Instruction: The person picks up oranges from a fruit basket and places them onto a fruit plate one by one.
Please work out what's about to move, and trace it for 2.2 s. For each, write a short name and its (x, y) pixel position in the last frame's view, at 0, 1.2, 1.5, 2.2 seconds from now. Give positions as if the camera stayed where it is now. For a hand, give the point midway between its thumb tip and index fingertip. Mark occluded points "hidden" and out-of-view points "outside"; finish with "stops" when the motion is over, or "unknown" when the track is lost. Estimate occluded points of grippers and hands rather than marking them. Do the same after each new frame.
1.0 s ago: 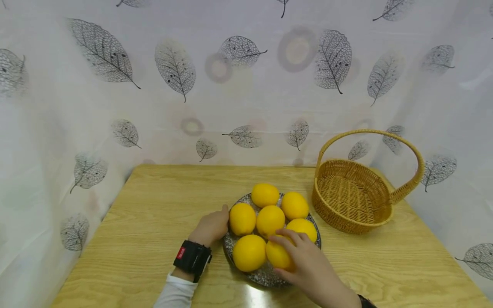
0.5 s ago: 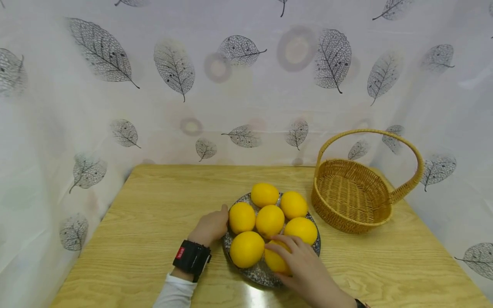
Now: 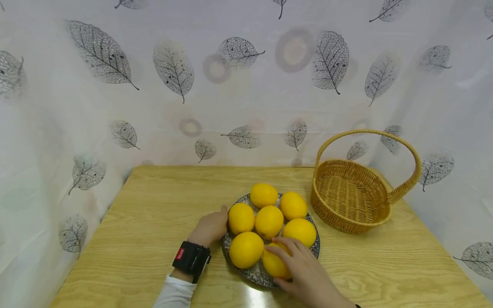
left hand: (224, 216) (217, 219) (219, 208) (251, 202)
right hand: (269, 265) (277, 266) (285, 238) (284, 202)

